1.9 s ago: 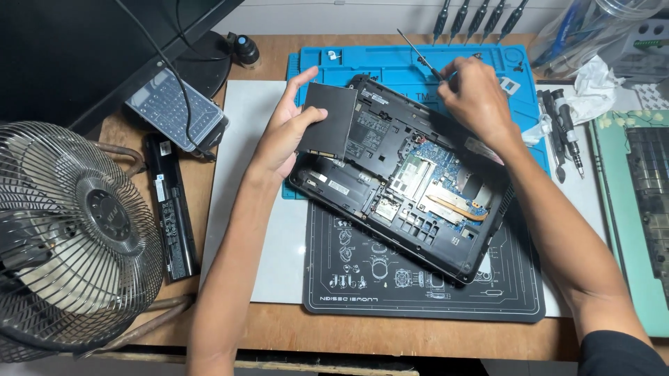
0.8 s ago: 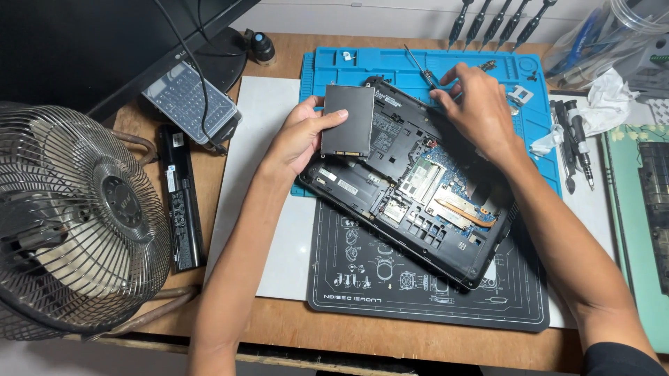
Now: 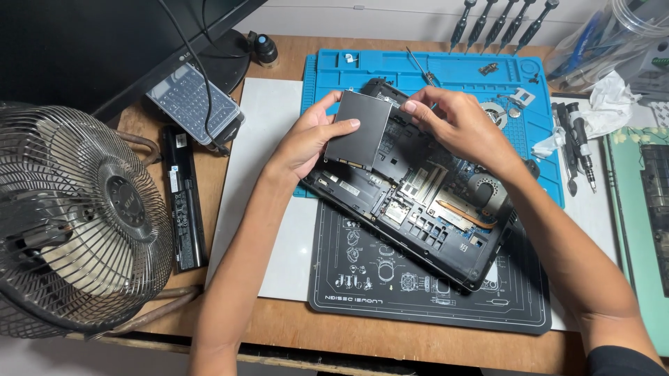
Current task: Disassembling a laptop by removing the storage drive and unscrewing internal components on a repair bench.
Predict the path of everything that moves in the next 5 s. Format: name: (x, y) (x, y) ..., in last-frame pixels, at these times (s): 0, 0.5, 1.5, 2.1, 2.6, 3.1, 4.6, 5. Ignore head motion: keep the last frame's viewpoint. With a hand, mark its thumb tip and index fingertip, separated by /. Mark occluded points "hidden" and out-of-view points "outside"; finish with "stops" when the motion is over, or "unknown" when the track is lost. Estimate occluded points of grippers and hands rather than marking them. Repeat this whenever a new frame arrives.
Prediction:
2.5-inch SSD with green label: (359, 128) (364, 115) (377, 105) (376, 105) (372, 112) (377, 115) (376, 101) (384, 109)
left hand: (358, 123)/(356, 100) (357, 114)/(354, 92) (371, 110)/(368, 74) (360, 98)/(360, 75) (349, 94)/(331, 92) (345, 95)/(344, 88) (355, 93)/(367, 95) (368, 109)/(396, 114)
right hand: (407, 106)/(407, 114) (382, 137)/(393, 87) (374, 145)/(380, 89) (378, 144)/(377, 97) (397, 127)/(377, 111) (416, 102)/(383, 103) (390, 116)/(412, 75) (432, 87)/(414, 77)

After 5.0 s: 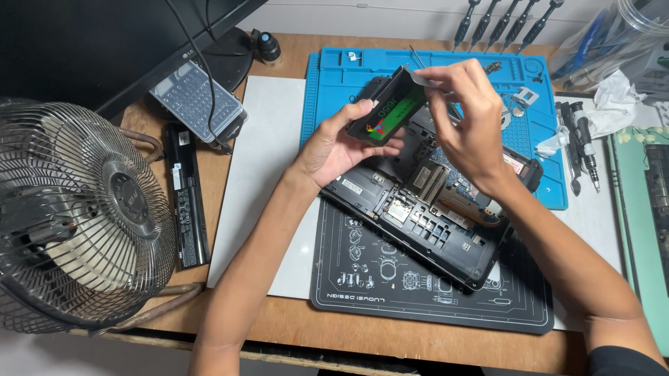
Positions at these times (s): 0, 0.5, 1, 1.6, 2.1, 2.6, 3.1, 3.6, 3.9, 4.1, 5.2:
2.5-inch SSD with green label: (387, 108) (395, 126) (390, 123) (388, 114) (391, 121) (380, 139) stops
left hand: (371, 107)/(399, 113) (377, 125)/(407, 104) (383, 124)/(397, 95) (375, 107)/(397, 92) (378, 113)/(396, 95) (389, 122)/(391, 123) (383, 110)/(383, 124) (378, 111)/(391, 106) (380, 112)/(391, 106) (381, 115)/(391, 107) (380, 108)/(411, 128)
right hand: (435, 86)/(418, 75) (435, 81)/(427, 82) (416, 103)/(415, 82) (410, 104)/(419, 88) (411, 106)/(423, 96) (399, 123)/(408, 110) (398, 121)/(402, 105) (398, 119)/(399, 104) (397, 119)/(399, 105) (400, 120)/(402, 106) (403, 124)/(406, 112)

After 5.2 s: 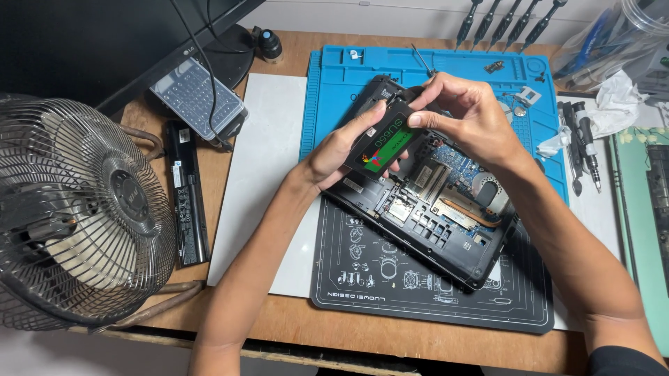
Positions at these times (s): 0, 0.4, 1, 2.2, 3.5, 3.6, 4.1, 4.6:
2.5-inch SSD with green label: (385, 138) (385, 140) (384, 139) (386, 102) (372, 109) (377, 100) (371, 108) (374, 111)
left hand: (383, 105)/(414, 127) (382, 101)/(413, 146) (386, 107)/(415, 133) (366, 109)/(364, 102) (348, 84)/(365, 97) (349, 74)/(357, 85) (400, 135)/(366, 75) (401, 138)/(365, 73)
right hand: (405, 122)/(408, 110) (400, 123)/(402, 116) (411, 117)/(414, 109) (410, 110)/(417, 92) (398, 120)/(391, 104) (401, 113)/(399, 99) (389, 131)/(387, 116) (398, 117)/(393, 102)

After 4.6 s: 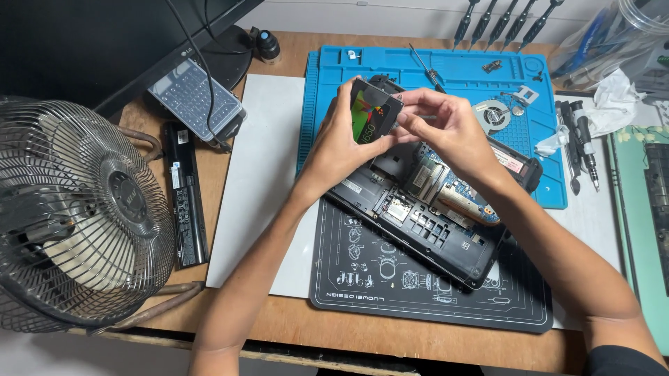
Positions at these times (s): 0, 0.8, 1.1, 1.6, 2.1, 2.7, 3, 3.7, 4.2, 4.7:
2.5-inch SSD with green label: (372, 112) (379, 116) (380, 117) (383, 115) (362, 106) (367, 108) (367, 107) (376, 106) (388, 114) (380, 117)
left hand: (399, 138)/(363, 75) (401, 139)/(367, 75) (405, 140)/(372, 76) (408, 136)/(381, 78) (386, 110)/(362, 79) (401, 115)/(361, 74) (394, 120)/(372, 76) (386, 133)/(364, 57) (397, 144)/(386, 67) (374, 112)/(390, 72)
right hand: (396, 118)/(391, 103) (404, 123)/(394, 107) (408, 125)/(394, 108) (411, 125)/(396, 106) (393, 132)/(377, 110) (388, 148)/(380, 127) (390, 152)/(384, 119) (408, 121)/(409, 81) (409, 119)/(402, 93) (436, 76)/(436, 65)

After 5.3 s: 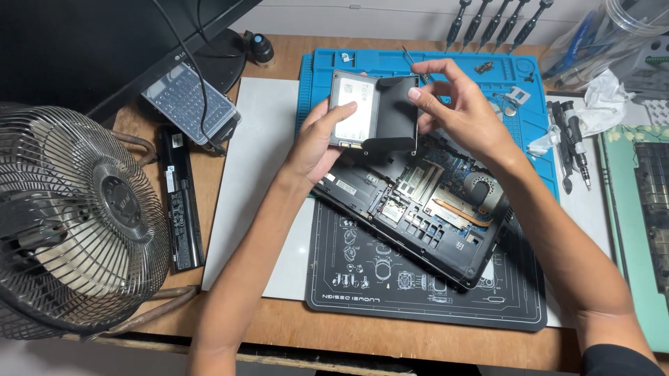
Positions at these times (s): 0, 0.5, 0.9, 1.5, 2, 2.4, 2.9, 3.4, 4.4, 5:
2.5-inch SSD with green label: (353, 110) (348, 112) (306, 129) (227, 96) (271, 97) (269, 105) (266, 116) stops
black drive caddy: (395, 117) (387, 117) (341, 136) (272, 117) (269, 137) stops
left hand: (355, 107)/(359, 90) (349, 107)/(356, 94) (308, 119)/(301, 104) (220, 93)/(204, 68) (277, 95)/(239, 71) (304, 91)/(266, 68) (408, 90)/(391, 67) (439, 83)/(420, 64) (352, 142)/(329, 126) (326, 139)/(320, 128)
right hand: (413, 93)/(413, 73) (401, 112)/(400, 75) (361, 131)/(355, 96) (293, 112)/(287, 90) (295, 112)/(288, 94) outside/(223, 340) (170, 350)/(210, 336) (285, 273)/(303, 253) (530, 174)/(535, 161) (525, 175)/(532, 162)

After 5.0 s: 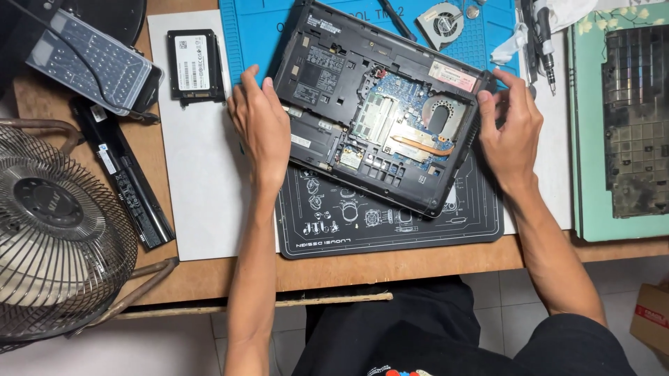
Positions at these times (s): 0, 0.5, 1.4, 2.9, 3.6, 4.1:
black laptop with exposed underside: (374, 108) (375, 114) (383, 119) (413, 105) (400, 123) (399, 126)
left hand: (265, 82)/(256, 70) (278, 90)/(265, 99) (256, 104)/(263, 113) (290, 133)/(281, 122) (292, 142)/(283, 138) (284, 145)/(274, 118)
right hand: (486, 91)/(494, 75) (486, 87)/(495, 70) (472, 153)/(467, 147) (526, 109)/(518, 75) (505, 101)/(499, 104) (501, 101)/(494, 100)

